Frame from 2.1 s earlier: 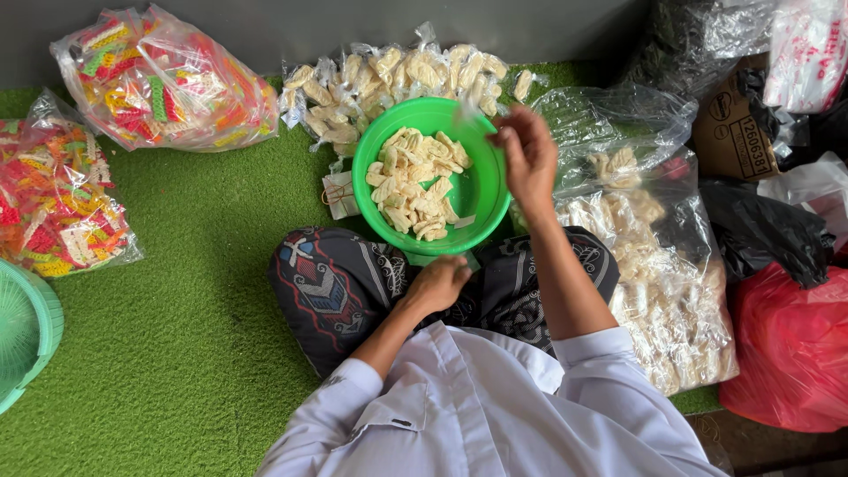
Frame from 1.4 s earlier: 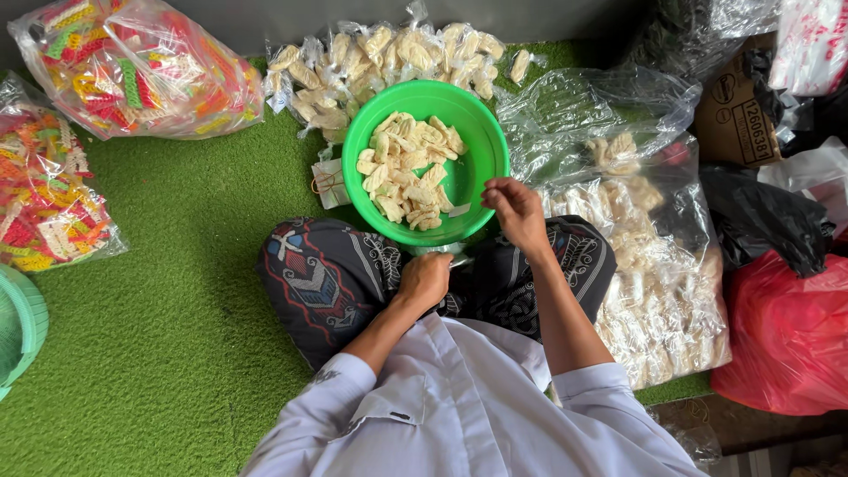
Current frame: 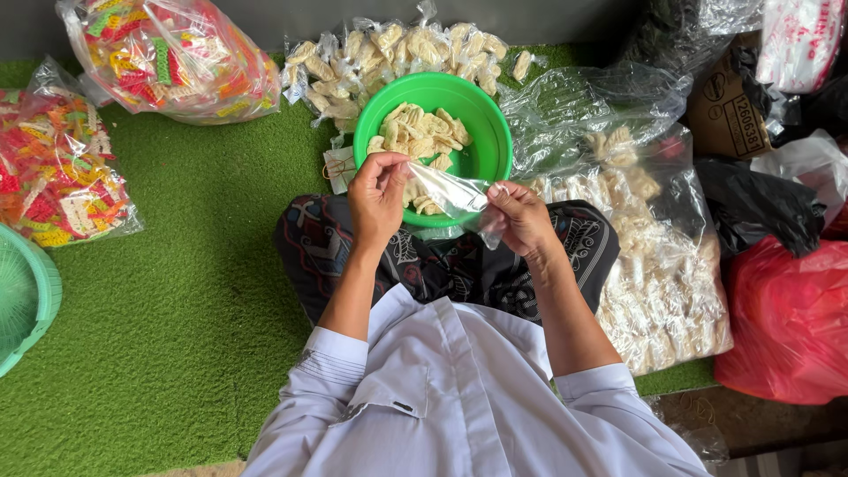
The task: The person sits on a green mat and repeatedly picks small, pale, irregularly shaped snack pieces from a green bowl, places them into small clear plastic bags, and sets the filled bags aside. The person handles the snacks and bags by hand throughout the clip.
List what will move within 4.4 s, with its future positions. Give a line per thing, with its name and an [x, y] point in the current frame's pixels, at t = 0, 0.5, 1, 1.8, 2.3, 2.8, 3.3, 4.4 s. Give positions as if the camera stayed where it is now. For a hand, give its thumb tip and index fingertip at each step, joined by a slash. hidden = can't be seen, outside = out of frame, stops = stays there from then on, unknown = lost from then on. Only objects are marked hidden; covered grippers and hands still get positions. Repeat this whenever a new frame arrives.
small clear plastic bag: [450, 193] [465, 196] [454, 209] [438, 213] [395, 163] [395, 169] [394, 172] [455, 179]
small portion of pale snack pieces: hidden hidden hidden hidden hidden hidden [430, 155] [458, 158]
left hand: [406, 165]/[405, 161] [446, 235]/[445, 186] [444, 192]/[443, 182] [416, 174]/[406, 204] [372, 148]/[379, 140] [367, 160]/[373, 151] [370, 161]/[376, 151] [445, 168]/[449, 150]
right hand: [494, 187]/[491, 199] [490, 184]/[493, 165] [460, 197]/[458, 193] [446, 189]/[459, 196] [446, 173]/[444, 162] [428, 181]/[425, 152] [424, 162]/[421, 142] [466, 159]/[462, 147]

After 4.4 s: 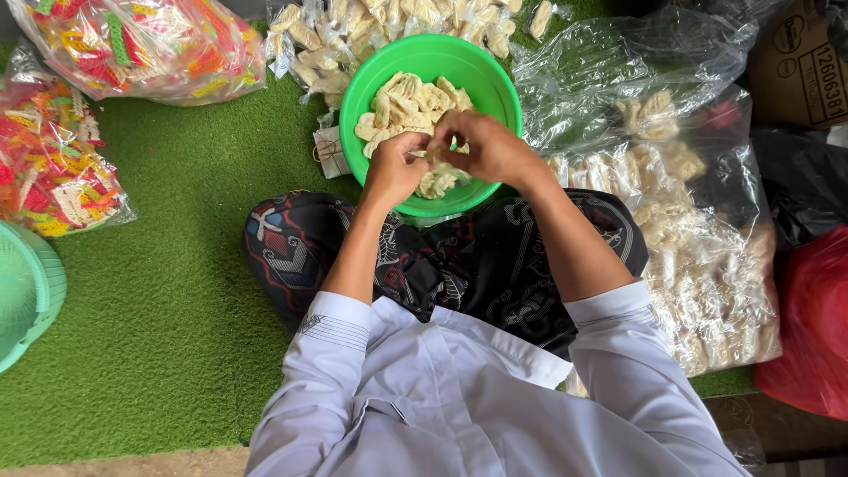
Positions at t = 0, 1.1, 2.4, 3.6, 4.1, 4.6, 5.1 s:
small clear plastic bag: [436, 176] [456, 145] [458, 139] [440, 119] [442, 115] [457, 124] [495, 22]
small portion of pale snack pieces: [435, 156] [458, 138] [461, 147] hidden hidden hidden [495, 24]
left hand: [427, 161]/[432, 140] [462, 142]/[466, 140] [456, 119]/[454, 115] [445, 114]/[448, 112] [445, 108]/[443, 109] [453, 117]/[455, 133] [459, 245]/[444, 246]
right hand: [443, 157]/[439, 144] [461, 118]/[474, 118] [460, 112]/[450, 105] [448, 116]/[455, 99] [445, 114]/[447, 98] [462, 111]/[463, 106] [518, 60]/[514, 54]

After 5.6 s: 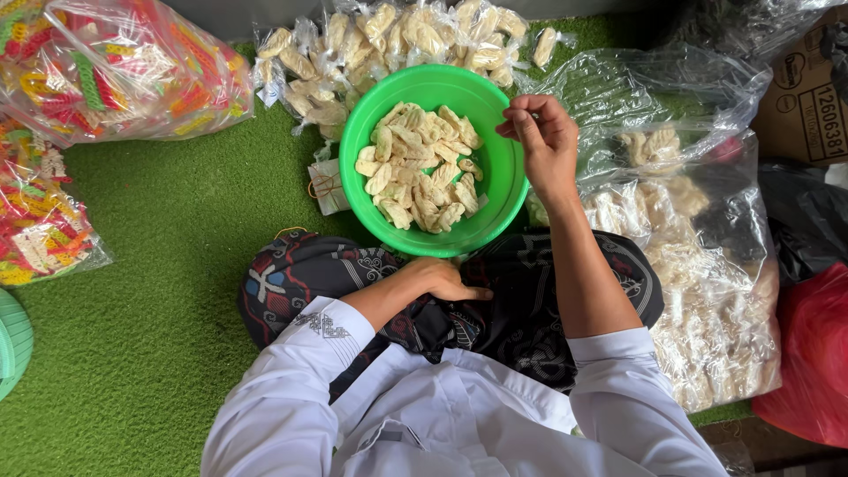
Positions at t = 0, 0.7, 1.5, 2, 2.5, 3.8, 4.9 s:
small clear plastic bag: hidden [470, 231] [447, 179] [438, 164] [428, 146] [405, 143] [407, 141]
small empty clear plastic bag: hidden hidden [457, 167] [481, 128] [483, 113] [451, 122] [451, 122]
left hand: [489, 295]/[458, 264] [470, 212]/[472, 210] [432, 155]/[427, 163] [412, 137]/[411, 145] [409, 140]/[408, 132] [397, 145]/[400, 138] [399, 151]/[401, 141]
right hand: [518, 111]/[514, 106] [467, 155]/[463, 135] [476, 137]/[471, 147] [502, 123]/[496, 127] [503, 128]/[510, 106] [422, 208]/[420, 201] [440, 209]/[429, 200]

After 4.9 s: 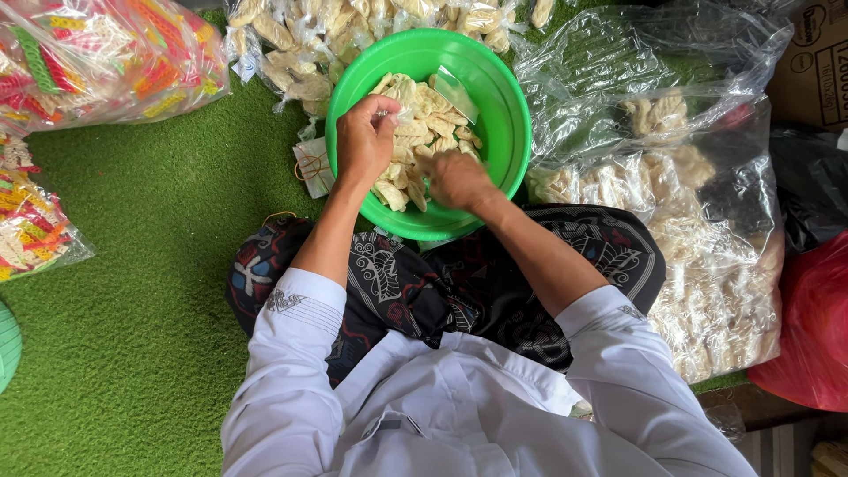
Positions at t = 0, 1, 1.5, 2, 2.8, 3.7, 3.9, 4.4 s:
small clear plastic bag: [403, 107] [422, 154] [445, 129] [435, 124] [436, 139] [445, 138] [442, 146] [444, 146]
small portion of pale snack pieces: [424, 164] [423, 147] [443, 129] [445, 110] hidden hidden hidden hidden
left hand: [395, 118]/[396, 107] [449, 169]/[446, 123] [441, 141]/[436, 137] [433, 140]/[435, 131] [438, 137]/[439, 134] [446, 139]/[444, 138] [442, 134]/[445, 138] [436, 135]/[445, 146]
right hand: [439, 180]/[427, 171] [440, 149]/[435, 144] [454, 133]/[464, 128] [436, 160]/[431, 145] [449, 136]/[446, 128] [446, 139]/[461, 124] [446, 143]/[449, 131] [445, 137]/[449, 131]

